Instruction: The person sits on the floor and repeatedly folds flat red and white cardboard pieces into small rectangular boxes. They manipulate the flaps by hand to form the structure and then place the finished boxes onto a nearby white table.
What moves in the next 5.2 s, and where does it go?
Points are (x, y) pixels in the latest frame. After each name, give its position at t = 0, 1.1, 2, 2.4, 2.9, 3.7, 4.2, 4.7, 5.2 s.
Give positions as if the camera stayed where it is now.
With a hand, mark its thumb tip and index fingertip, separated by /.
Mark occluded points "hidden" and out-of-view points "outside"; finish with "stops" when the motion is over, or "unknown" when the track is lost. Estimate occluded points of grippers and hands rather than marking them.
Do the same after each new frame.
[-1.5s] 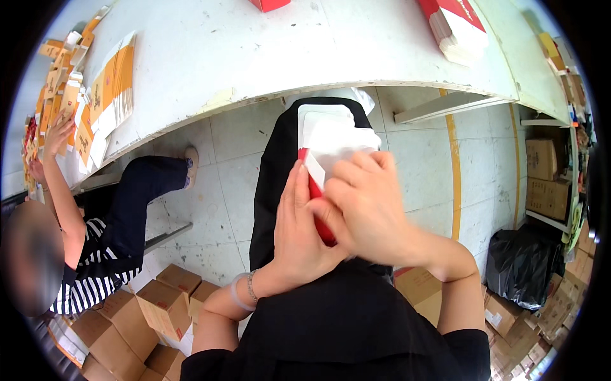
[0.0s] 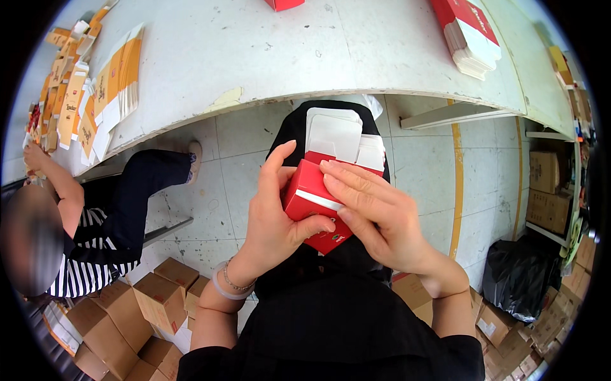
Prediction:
red and white cardboard box: (336, 152) (332, 180) (328, 192) (338, 205) (327, 201) hidden hidden hidden hidden
red and white cardboard box: hidden hidden hidden (322, 138) (322, 138) (338, 184) (364, 188) (333, 200) (321, 196)
left hand: (339, 231)/(288, 145) (313, 196)/(296, 161) (323, 224)/(284, 152) (342, 253)/(317, 198) (347, 238)/(301, 154) (310, 193)/(300, 160) (352, 241)/(336, 175) (337, 243)/(300, 179) (333, 236)/(310, 165)
right hand: (338, 215)/(325, 179) (330, 176)/(345, 163) (335, 220)/(364, 164) (448, 158)/(420, 135) (341, 223)/(333, 172) (338, 184)/(357, 168) (326, 255)/(345, 240) (335, 235)/(351, 186) (393, 142)/(336, 159)

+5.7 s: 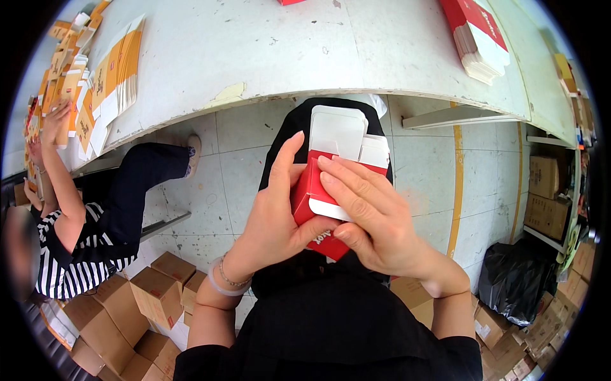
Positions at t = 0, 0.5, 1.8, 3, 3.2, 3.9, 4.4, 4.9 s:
red and white cardboard box: (339, 150) (339, 150) (338, 184) (330, 204) (327, 205) hidden hidden hidden
red and white cardboard box: hidden hidden hidden (341, 151) (341, 151) (341, 151) (338, 198) (341, 212)
left hand: (345, 230)/(298, 137) (347, 230)/(303, 133) (324, 204)/(301, 161) (343, 247)/(302, 152) (346, 249)/(291, 142) (206, 145)/(220, 115) (353, 235)/(308, 168) (338, 266)/(313, 178)
right hand: (340, 212)/(328, 170) (349, 198)/(334, 170) (344, 182)/(360, 170) (372, 193)/(344, 168) (349, 211)/(339, 178) (435, 37)/(393, 25) (327, 214)/(349, 213) (338, 250)/(358, 214)

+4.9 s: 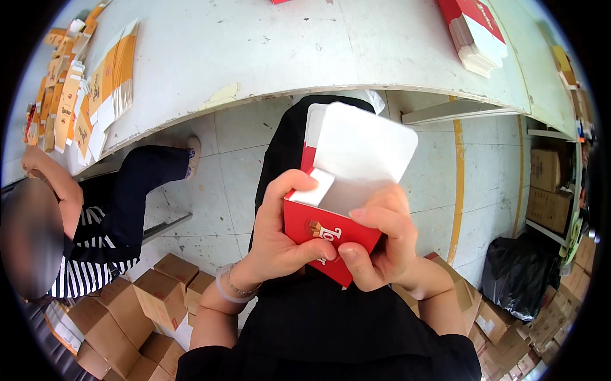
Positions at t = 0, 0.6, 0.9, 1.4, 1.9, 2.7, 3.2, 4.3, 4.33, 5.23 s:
red and white cardboard box: (336, 210) (327, 204) (319, 203) (420, 19) hidden hidden hidden hidden hidden hidden
red and white cardboard box: hidden (333, 147) (333, 147) (333, 147) (339, 184) (333, 215) (325, 208) hidden hidden hidden
red and white cardboard box: hidden hidden hidden hidden hidden (312, 148) (312, 148) (332, 178) (333, 176) (341, 211)
left hand: (335, 264)/(308, 176) (339, 243)/(298, 161) (339, 243)/(295, 157) (176, 172)/(194, 108) (312, 205)/(277, 161) (338, 261)/(311, 206) (338, 248)/(298, 156) (287, 186)/(265, 147) (290, 189)/(266, 149) (344, 247)/(316, 191)
right hand: (334, 248)/(353, 212) (355, 200)/(337, 166) (339, 228)/(323, 179) (406, 44)/(377, 41) (341, 184)/(355, 177) (349, 235)/(361, 204) (348, 213)/(335, 171) (325, 175)/(339, 154) (327, 174)/(342, 155) (340, 231)/(346, 208)

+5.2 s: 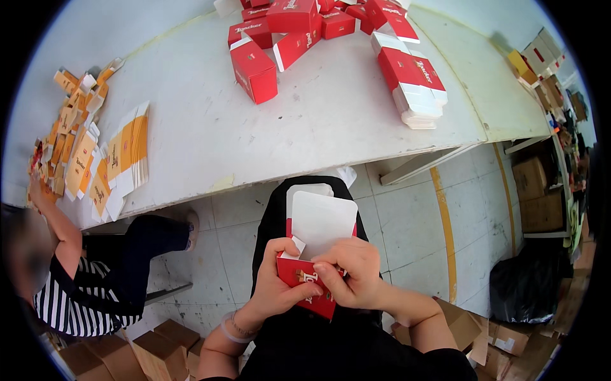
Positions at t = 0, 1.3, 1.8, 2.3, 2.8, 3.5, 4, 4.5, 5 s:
red and white cardboard box: hidden (314, 238) (311, 252) (296, 249) (312, 264) (303, 256) (297, 257) hidden hidden
red and white cardboard box: hidden hidden hidden hidden (306, 215) (306, 215) (306, 215) (314, 243) (302, 249)
left hand: (320, 290)/(295, 250) (196, 216)/(197, 193) (322, 282)/(285, 238) (304, 272)/(258, 216) (313, 293)/(296, 261) (321, 286)/(284, 222) (297, 269)/(261, 209) (284, 250)/(266, 224) (322, 280)/(273, 219)
right hand: (314, 277)/(316, 259) (358, 95)/(334, 97) (309, 255)/(323, 253) (314, 263)/(325, 219) (353, 217)/(341, 195) (314, 257)/(303, 231) (306, 245)/(290, 220) (312, 243)/(325, 229) (304, 264)/(320, 234)

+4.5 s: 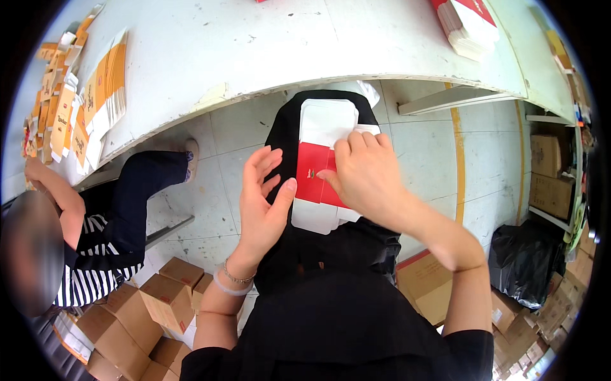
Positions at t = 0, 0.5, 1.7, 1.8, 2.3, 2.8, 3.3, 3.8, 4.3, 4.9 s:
red and white cardboard box: (330, 173) (323, 189) (313, 193) (311, 193) (322, 193) (309, 195) hidden hidden hidden hidden
red and white cardboard box: hidden hidden (323, 139) (323, 139) (323, 139) (323, 139) (330, 171) (316, 182) (339, 203) (314, 195)
left hand: (293, 182)/(271, 148) (343, 228)/(281, 142) (339, 229)/(287, 142) (337, 227)/(285, 141) (339, 226)/(291, 141) (332, 221)/(278, 138) (289, 182)/(265, 146) (335, 226)/(281, 147) (341, 254)/(317, 193) (338, 232)/(286, 152)
right hand: (328, 174)/(345, 157) (326, 210)/(354, 168) (335, 205)/(313, 168) (331, 207)/(306, 172) (342, 183)/(324, 158) (324, 212)/(298, 173) (323, 172)/(342, 152) (325, 217)/(345, 179) (381, 196)/(376, 138) (336, 215)/(316, 173)

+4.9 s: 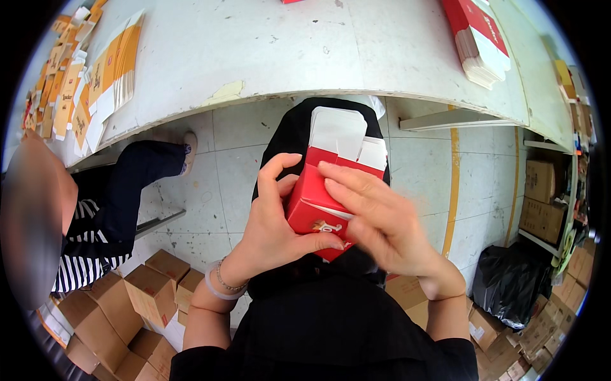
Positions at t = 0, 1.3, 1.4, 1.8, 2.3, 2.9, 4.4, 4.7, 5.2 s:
red and white cardboard box: (340, 157) (320, 185) (323, 189) (339, 218) (329, 214) (440, 19) hidden hidden hidden
red and white cardboard box: hidden hidden hidden hidden (345, 159) (345, 159) (336, 200) (318, 201) (315, 199)
left hand: (341, 242)/(298, 157) (334, 227)/(313, 162) (338, 227)/(304, 143) (339, 243)/(322, 195) (332, 245)/(299, 168) (217, 133)/(216, 104) (329, 240)/(318, 194) (326, 232)/(304, 169) (330, 228)/(287, 151)
right hand: (343, 225)/(330, 182) (341, 230)/(366, 170) (337, 226)/(362, 164) (368, 212)/(375, 188) (358, 205)/(342, 178) (435, 42)/(402, 27) (425, 152)/(392, 122) (357, 199)/(326, 169) (334, 220)/(319, 171)

